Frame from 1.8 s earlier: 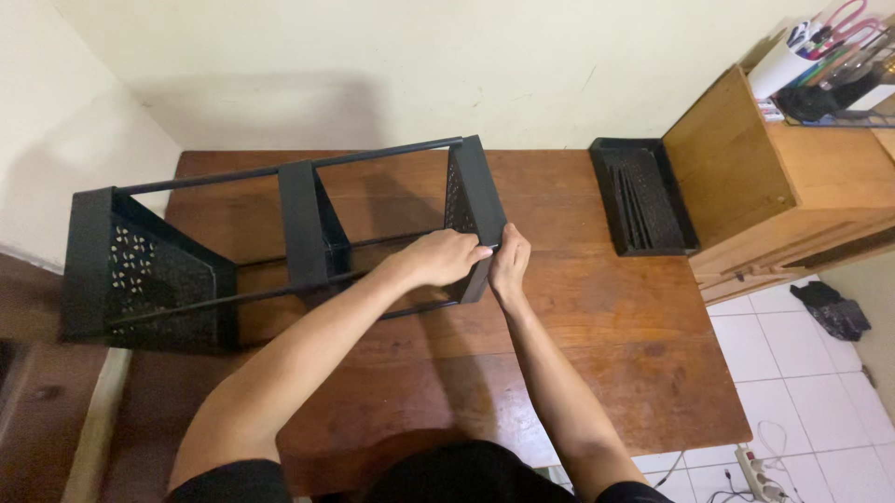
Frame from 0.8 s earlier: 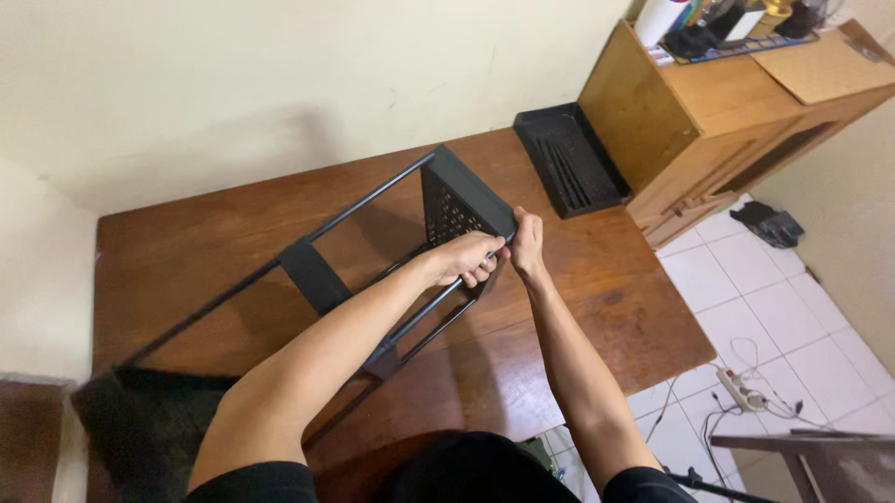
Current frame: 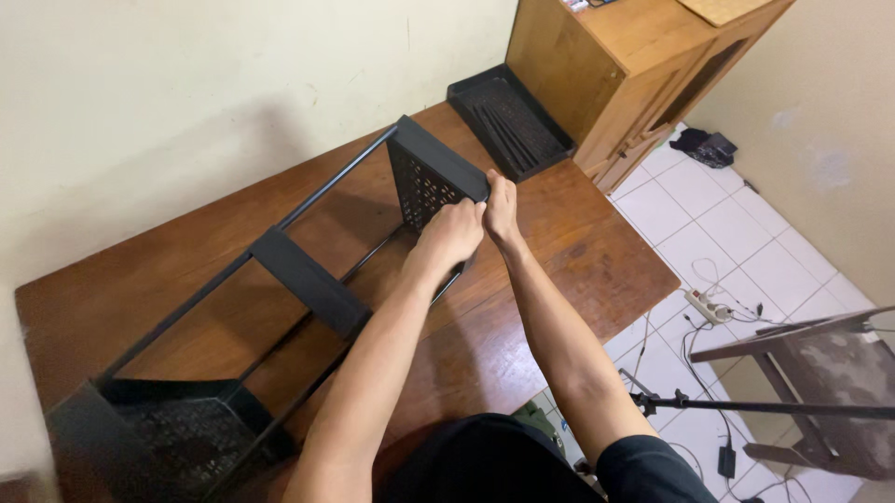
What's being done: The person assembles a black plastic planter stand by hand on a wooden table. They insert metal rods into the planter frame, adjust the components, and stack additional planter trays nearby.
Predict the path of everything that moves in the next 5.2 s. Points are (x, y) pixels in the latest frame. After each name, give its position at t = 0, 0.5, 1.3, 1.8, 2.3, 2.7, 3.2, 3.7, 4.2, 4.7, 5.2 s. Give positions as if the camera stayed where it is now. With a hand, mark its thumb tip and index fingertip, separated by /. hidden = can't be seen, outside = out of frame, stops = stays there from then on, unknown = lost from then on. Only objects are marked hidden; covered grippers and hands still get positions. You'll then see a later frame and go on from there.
black planter stand frame with rods: (266, 328) (275, 324) (262, 309) (231, 293) (208, 297) (196, 308) (171, 325) (144, 335) (144, 338) (130, 341) (136, 337)
black perforated plastic tray: (434, 179) (442, 182) (445, 197) (433, 220) (423, 217) (415, 222) (395, 240) (374, 248) (373, 250) (365, 252) (363, 250)
left hand: (481, 202)/(470, 219) (492, 218)/(476, 233) (483, 237)/(459, 240) (448, 263)/(428, 286) (445, 253)/(427, 274) (436, 272)/(410, 264) (399, 287)/(384, 289) (289, 317)/(308, 301) (285, 297)/(316, 320) (274, 297)/(305, 328) (328, 318)/(310, 313)
right hand: (493, 173)/(484, 195) (502, 184)/(485, 203) (495, 203)/(484, 226) (465, 235)/(444, 257) (460, 222)/(449, 232) (451, 233)/(440, 248) (420, 250)/(410, 270) (399, 253)/(383, 265) (393, 267)/(390, 288) (386, 270)/(386, 287) (385, 263)/(377, 284)

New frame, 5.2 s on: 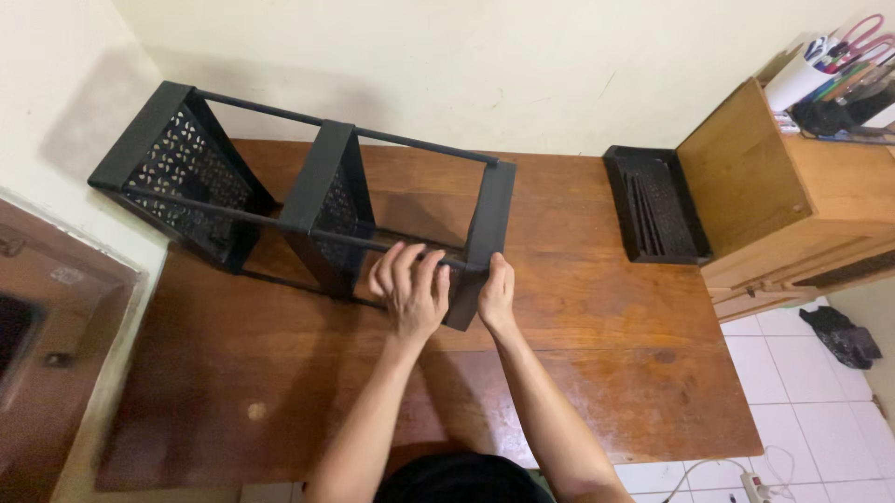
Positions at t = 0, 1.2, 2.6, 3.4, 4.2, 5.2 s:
black planter stand frame with rods: (291, 203) (300, 249) (303, 248) (306, 245) (302, 249) (290, 251)
black perforated plastic tray: (487, 235) (505, 198) (506, 196) (505, 196) (506, 192) (499, 199)
left hand: (447, 268)/(436, 255) (528, 231)/(512, 242) (531, 234)/(513, 241) (531, 233)/(510, 245) (530, 237)/(508, 237) (527, 241)/(515, 249)
right hand: (499, 255)/(480, 269) (529, 235)/(545, 219) (513, 234)/(540, 228) (517, 231)/(539, 228) (511, 231)/(537, 227) (555, 223)/(531, 219)

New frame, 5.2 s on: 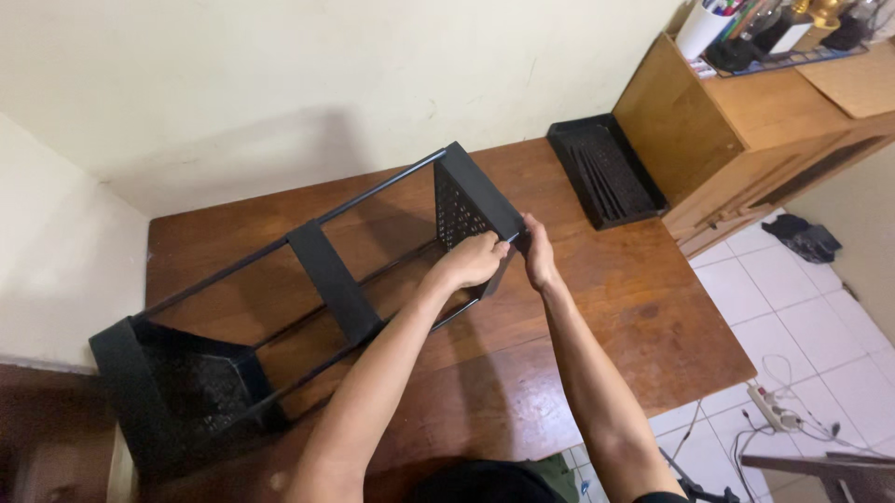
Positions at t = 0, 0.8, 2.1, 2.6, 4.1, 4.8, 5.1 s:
black planter stand frame with rods: (287, 314) (325, 297) (338, 242) (330, 265) (254, 253) (280, 252) (280, 252)
black perforated plastic tray: (473, 207) (535, 228) (553, 246) (550, 242) (540, 251) (536, 266) (535, 261)
left hand: (511, 242)/(501, 252) (566, 279)/(554, 285) (565, 277)/(541, 284) (579, 287)/(545, 294) (457, 312)/(434, 306) (456, 347)/(457, 341) (489, 343)/(491, 326)
right hand: (532, 216)/(509, 218) (577, 242)/(551, 251) (571, 251)/(548, 257) (576, 244)/(558, 252) (575, 283)/(567, 291) (563, 332)/(569, 330) (575, 332)/(573, 326)

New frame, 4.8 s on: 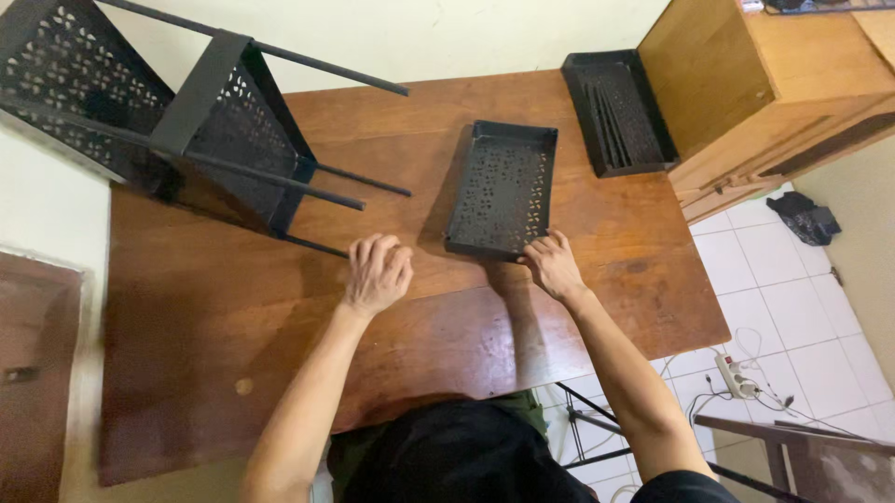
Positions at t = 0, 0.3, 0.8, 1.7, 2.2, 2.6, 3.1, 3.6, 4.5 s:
black perforated plastic tray: (503, 190) (508, 189) (512, 170) (533, 116) (541, 114) (529, 118) (501, 128) stops
black perforated tray with spare rods: (620, 113) (620, 113) (620, 113) (612, 113) (621, 110) (607, 109) (553, 113) (542, 115) (543, 105)
left hand: (407, 258)/(407, 251) (447, 264)/(451, 247) (485, 248)/(484, 237) (511, 184)/(511, 168) (527, 189)/(529, 173) (529, 179)/(517, 154) (521, 169)/(518, 160) (527, 169)/(517, 159) (530, 181)/(519, 168)
right hand: (523, 260)/(529, 259) (538, 264)/(537, 259) (551, 229)/(560, 211) (597, 168)/(602, 159) (609, 163)/(614, 157) (601, 175)/(606, 167) (560, 180)/(560, 173) (543, 185)/(548, 180) (538, 169)/(542, 162)

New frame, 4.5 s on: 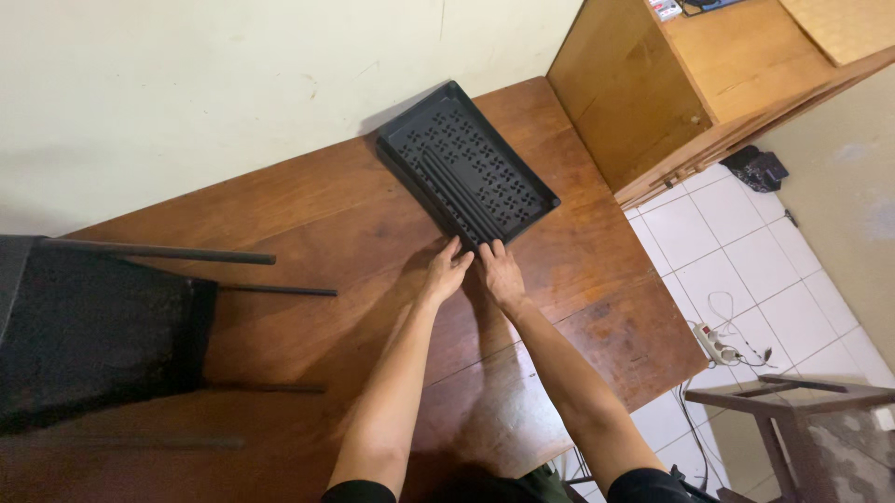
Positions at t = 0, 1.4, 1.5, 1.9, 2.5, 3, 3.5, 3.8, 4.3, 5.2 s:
black planter stand frame with rods: (101, 335) (101, 335) (101, 335) (101, 335) (101, 335) (101, 335) (101, 335) (101, 335) (101, 335) (140, 253)
black perforated plastic tray: (420, 197) (423, 197) (429, 194) (491, 157) (526, 138) (533, 137) (535, 138) (581, 176) stops
black perforated tray with spare rods: (468, 168) (468, 170) (472, 167) (535, 150) (560, 138) (561, 132) (557, 132) (635, 139) stops
left hand: (471, 254)/(455, 235) (474, 222)/(439, 211) (478, 220)/(445, 209) (520, 190)/(500, 176) (571, 227)/(539, 166) (563, 219)/(537, 173) (554, 227)/(537, 187) (525, 219)/(517, 187) (356, 283)/(360, 266) (203, 283)/(147, 273)
right hand: (475, 256)/(479, 246) (548, 194)/(546, 186) (557, 192)/(551, 181) (604, 202)/(602, 200) (628, 189)/(614, 192) (620, 189)/(606, 188) (608, 192)/(601, 184) (607, 208)/(610, 201) (543, 226)/(537, 216) (357, 319)/(325, 301)

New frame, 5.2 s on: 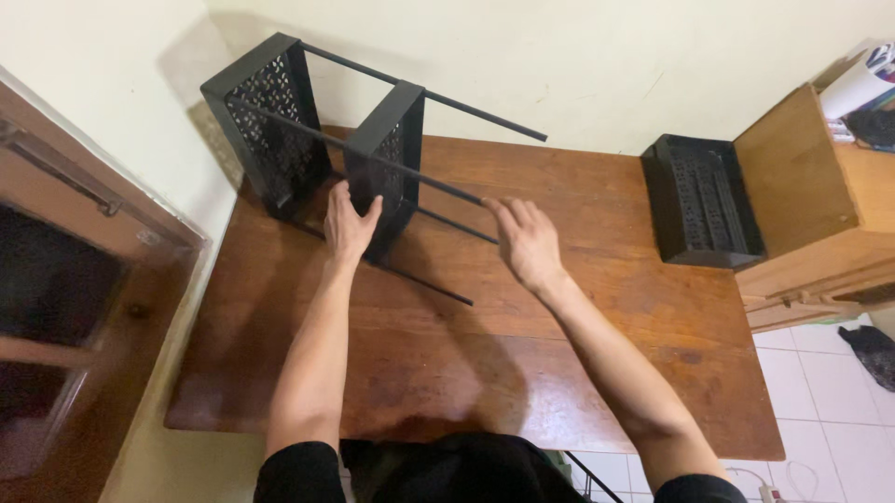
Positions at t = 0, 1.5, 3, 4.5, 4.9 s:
black planter stand frame with rods: (357, 161) (380, 257) (400, 234) (417, 222) (424, 215)
left hand: (378, 198)/(346, 181) (434, 261)/(407, 228) (449, 311)/(428, 292) (469, 300)/(467, 269) (468, 305)/(473, 270)
right hand: (505, 220)/(490, 198) (443, 332)/(443, 314) (460, 298)/(461, 298) (484, 282)/(489, 280) (495, 284)/(501, 286)

